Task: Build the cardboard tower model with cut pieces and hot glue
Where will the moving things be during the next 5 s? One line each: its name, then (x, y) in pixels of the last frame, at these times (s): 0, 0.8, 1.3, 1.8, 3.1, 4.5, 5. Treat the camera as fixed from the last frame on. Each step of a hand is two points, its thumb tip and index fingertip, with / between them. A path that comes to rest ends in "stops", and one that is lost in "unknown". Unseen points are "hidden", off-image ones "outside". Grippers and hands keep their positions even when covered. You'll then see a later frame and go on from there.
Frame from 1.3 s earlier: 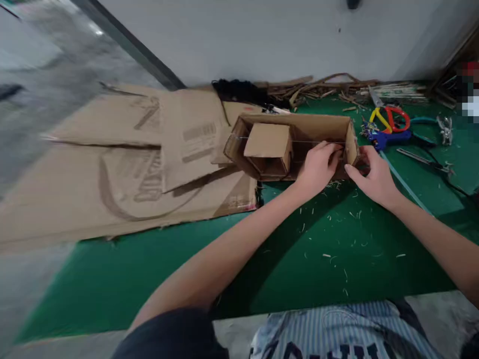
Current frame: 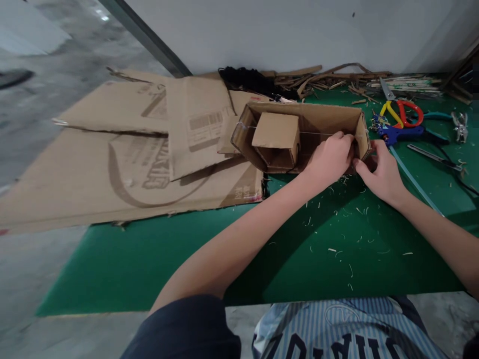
left hand: (347, 147)/(352, 147) (349, 144)/(354, 140) (346, 146)/(349, 145) (351, 146)/(354, 147) (361, 140)/(360, 139) (363, 147)/(363, 147) (358, 149)/(356, 146)
right hand: (353, 161)/(360, 150) (350, 160)/(359, 149) (350, 160)/(358, 149) (350, 160)/(359, 150) (357, 164)/(361, 139) (365, 149)/(365, 151) (365, 153)/(364, 152)

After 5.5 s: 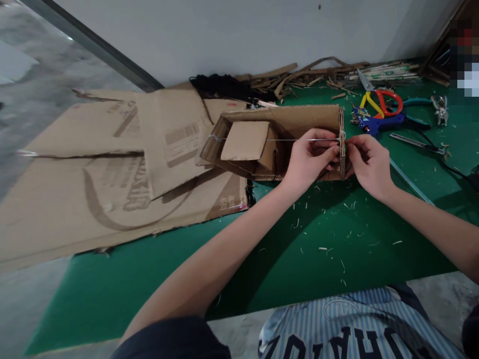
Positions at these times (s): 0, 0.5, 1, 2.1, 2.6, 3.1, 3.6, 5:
cardboard tower model: (277, 143) (278, 142) (278, 135) (280, 88) (276, 80) (274, 87) stops
black string: (275, 161) (276, 161) (276, 160) (310, 184) (307, 180) (306, 183) (304, 183) (308, 182)
left hand: (340, 148)/(333, 141) (340, 151)/(342, 149) (348, 159)/(339, 124) (309, 119)/(289, 94) (300, 102)/(274, 89) (294, 107)/(274, 99) (295, 110)/(286, 93) (306, 113)/(281, 72)
right hand: (344, 146)/(344, 147) (345, 144)/(346, 149) (343, 152)/(343, 141) (332, 80)/(312, 79) (299, 53)/(310, 81) (291, 63)/(307, 87) (299, 72)/(304, 88) (301, 82)/(298, 90)

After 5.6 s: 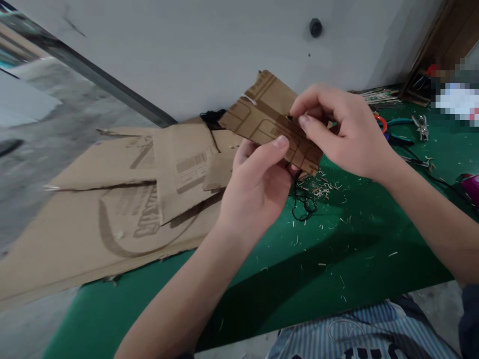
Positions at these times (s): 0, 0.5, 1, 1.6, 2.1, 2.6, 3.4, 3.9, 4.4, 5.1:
cardboard tower model: (269, 125) (267, 121) (269, 121) (280, 131) (291, 128) (289, 131) (285, 128) (251, 120) (249, 117) (254, 118)
black string: (303, 201) (304, 202) (303, 202) (304, 203) (306, 203) (305, 204) (323, 103) (308, 102) (296, 101) (291, 105)
left hand: (288, 136)/(278, 127) (278, 128)/(276, 131) (281, 133)/(279, 133) (289, 141)/(269, 162) (309, 146)/(298, 166) (300, 144)/(288, 161) (285, 134)/(281, 135) (209, 103)/(208, 111) (206, 93)/(211, 113) (235, 106)/(237, 105)
right hand: (302, 116)/(293, 122) (305, 119)/(297, 124) (300, 125)/(296, 126) (316, 118)/(314, 137) (342, 124)/(317, 136) (327, 121)/(317, 129) (343, 66)/(349, 75) unknown

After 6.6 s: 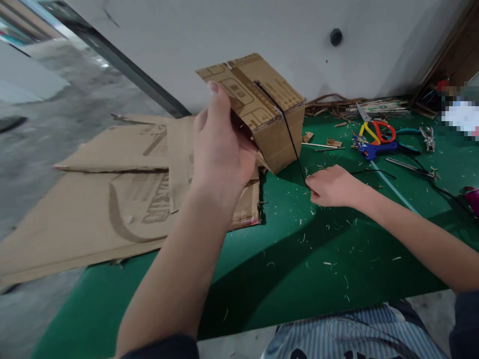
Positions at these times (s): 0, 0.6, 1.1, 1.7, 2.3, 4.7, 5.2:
cardboard tower model: (266, 115) (294, 132) (295, 131) (264, 127) (272, 127) hidden (312, 113)
black string: (293, 145) (303, 143) (317, 155) (342, 110) stops
small cardboard piece: (334, 143) (334, 143) (334, 143) (334, 143) hidden (305, 221) (312, 197)
small cardboard piece: (308, 137) (308, 137) (308, 137) (308, 137) (308, 137) (313, 220) (319, 207)
left hand: (213, 70)/(240, 81) (240, 76)/(271, 90) (271, 95)/(289, 106) (232, 83)/(230, 93) (242, 86)/(238, 96) unknown
right hand: (316, 189)/(317, 192) (292, 145)/(326, 137) (322, 136)/(312, 145) (368, 78)/(366, 92) (332, 138)/(328, 138) (320, 220)/(311, 231) (320, 197)/(311, 202)

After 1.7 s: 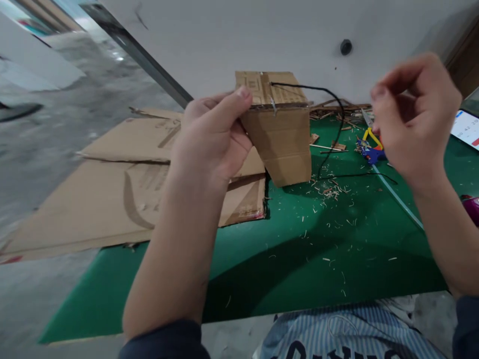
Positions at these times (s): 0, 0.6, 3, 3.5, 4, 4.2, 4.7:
cardboard tower model: (278, 130) (285, 130) hidden (320, 118) stops
cardboard spool on a stick: hidden hidden hidden hidden hidden (269, 136) (315, 196)
small cardboard piece: (340, 147) hidden (308, 218) (315, 196) (319, 194) stops
small cardboard piece: (314, 139) (314, 139) (314, 218) (320, 206) (325, 197) (325, 196) hidden
right hand: (372, 93)/(370, 105) (336, 142)/(332, 141) (321, 218)/(312, 228) (323, 197)/(314, 201) (325, 192)/(314, 188) (326, 190)/(315, 183) (339, 175)/(339, 154)

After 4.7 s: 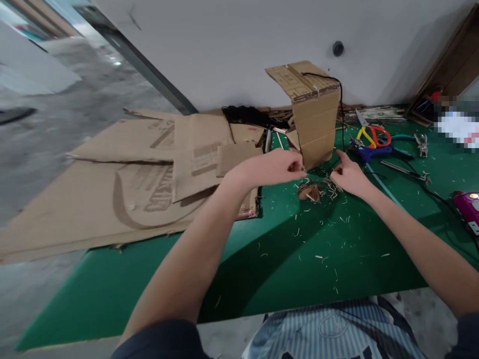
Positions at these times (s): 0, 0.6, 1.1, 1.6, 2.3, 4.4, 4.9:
cardboard tower model: (311, 115) (308, 115) (296, 75) (328, 93) (353, 101) hidden hidden
black string: (342, 115) (345, 119) (354, 75) (360, 100) stops
left hand: (307, 175)/(296, 177) (299, 144)/(304, 147) (281, 123)/(282, 130) (312, 144)/(304, 156) (321, 150)/(320, 154) unknown
right hand: (333, 173)/(333, 153) (348, 159)/(345, 139) (361, 146)/(360, 125) (323, 169)/(340, 144) (340, 157)/(351, 143) unknown

